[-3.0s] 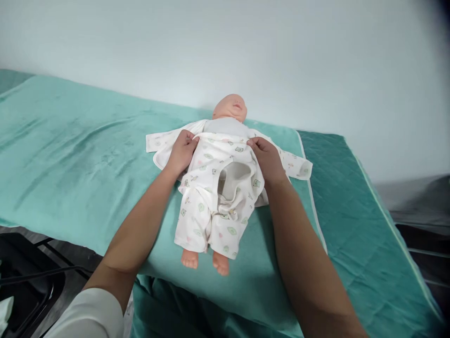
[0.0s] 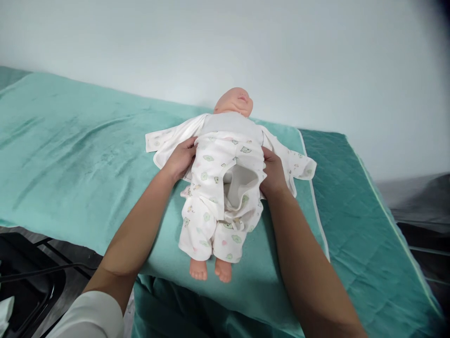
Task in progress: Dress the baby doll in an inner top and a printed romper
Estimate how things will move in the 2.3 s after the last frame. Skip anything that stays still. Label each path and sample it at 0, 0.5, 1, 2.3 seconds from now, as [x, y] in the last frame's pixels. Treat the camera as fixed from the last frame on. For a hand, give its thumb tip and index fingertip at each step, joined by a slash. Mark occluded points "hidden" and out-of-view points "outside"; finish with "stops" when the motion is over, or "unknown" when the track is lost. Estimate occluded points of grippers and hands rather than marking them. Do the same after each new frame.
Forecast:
left hand: [207, 147]/[209, 143] [200, 153]/[206, 147] [214, 143]/[214, 140] [211, 122]/[207, 122]
right hand: [245, 155]/[244, 154] [243, 158]/[243, 155] [249, 149]/[250, 142] [247, 133]/[247, 135]

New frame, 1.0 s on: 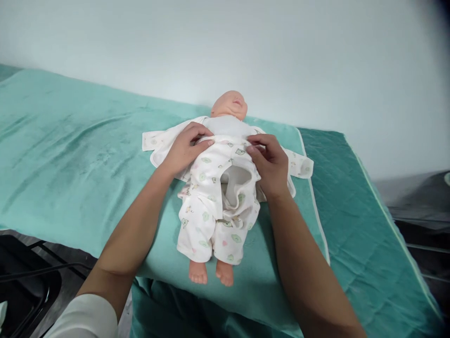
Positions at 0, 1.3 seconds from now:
left hand: [212, 142]/[213, 139] [210, 121]/[206, 121]
right hand: [248, 148]/[250, 141] [246, 132]/[246, 133]

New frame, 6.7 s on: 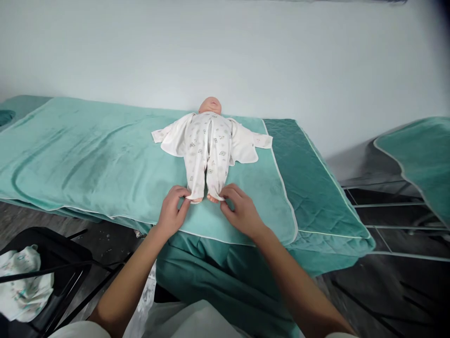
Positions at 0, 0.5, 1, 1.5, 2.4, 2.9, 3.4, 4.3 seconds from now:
left hand: [189, 197]/[191, 196] [206, 201]/[206, 193] [216, 192]/[216, 193] [199, 203]/[200, 194] [185, 163]/[190, 155] [200, 162]/[203, 151] [197, 157]/[197, 151] [168, 147]/[161, 143]
right hand: [223, 199]/[218, 199] [219, 194]/[221, 195] [226, 197]/[224, 196] [230, 199]/[229, 202] [226, 168]/[220, 158] [220, 165]/[216, 160] [215, 167]/[212, 161] [249, 154]/[256, 153]

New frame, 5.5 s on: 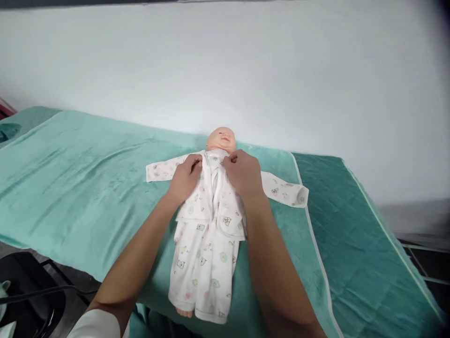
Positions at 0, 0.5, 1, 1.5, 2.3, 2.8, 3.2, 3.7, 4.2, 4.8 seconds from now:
left hand: [200, 163]/[206, 163] [217, 152]/[219, 154] [220, 153]/[221, 154] [218, 154]/[222, 155] [217, 155]/[218, 159] [218, 157]/[216, 163] [217, 157]/[213, 162] [218, 155]/[223, 155] [213, 166]/[217, 168] [218, 171]/[218, 174]
right hand: [227, 158]/[228, 163] [227, 153]/[224, 157] [226, 153]/[223, 154] [227, 153]/[222, 155] [224, 157]/[222, 156] [222, 162]/[221, 158] [224, 159]/[223, 156] [231, 161]/[224, 159] [228, 171]/[226, 168] [228, 173]/[226, 173]

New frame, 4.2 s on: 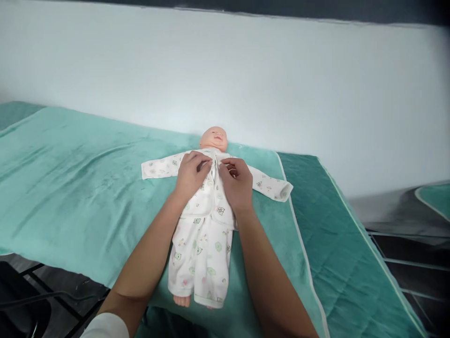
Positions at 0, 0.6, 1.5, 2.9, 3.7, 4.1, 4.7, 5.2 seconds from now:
left hand: [209, 162]/[213, 163] [214, 166]/[214, 169] [211, 169]/[212, 169] [215, 182]/[211, 186] [210, 185]/[210, 186] [211, 186]/[210, 188] [206, 186]/[211, 181] [196, 168]/[199, 168]
right hand: [223, 165]/[221, 164] [223, 168]/[221, 168] [212, 177]/[216, 165] [218, 180]/[218, 187] [216, 178]/[219, 186] [216, 178]/[219, 186] [220, 176]/[222, 184] [235, 170]/[232, 172]

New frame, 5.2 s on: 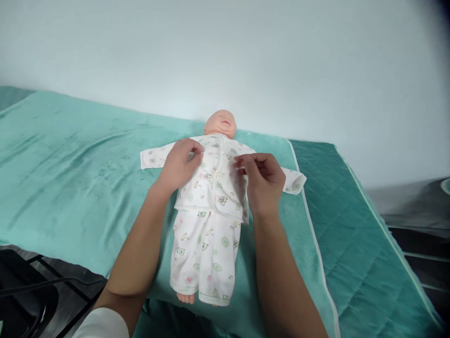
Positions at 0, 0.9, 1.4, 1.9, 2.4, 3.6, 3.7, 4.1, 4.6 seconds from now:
white printed baby pants: [205, 253] [205, 253] [205, 253] [205, 253] [205, 253] [204, 239] [203, 242] [203, 249] [204, 253]
white romper with teal print: hidden outside outside outside outside [322, 252] stops
left hand: [199, 156]/[202, 156] [94, 237]/[96, 220] outside outside outside/[166, 268] [177, 296]/[192, 291] [178, 297]/[190, 292] [165, 294]/[171, 281] [177, 165]/[178, 163]
right hand: [245, 157]/[241, 160] [281, 236]/[292, 213] unknown

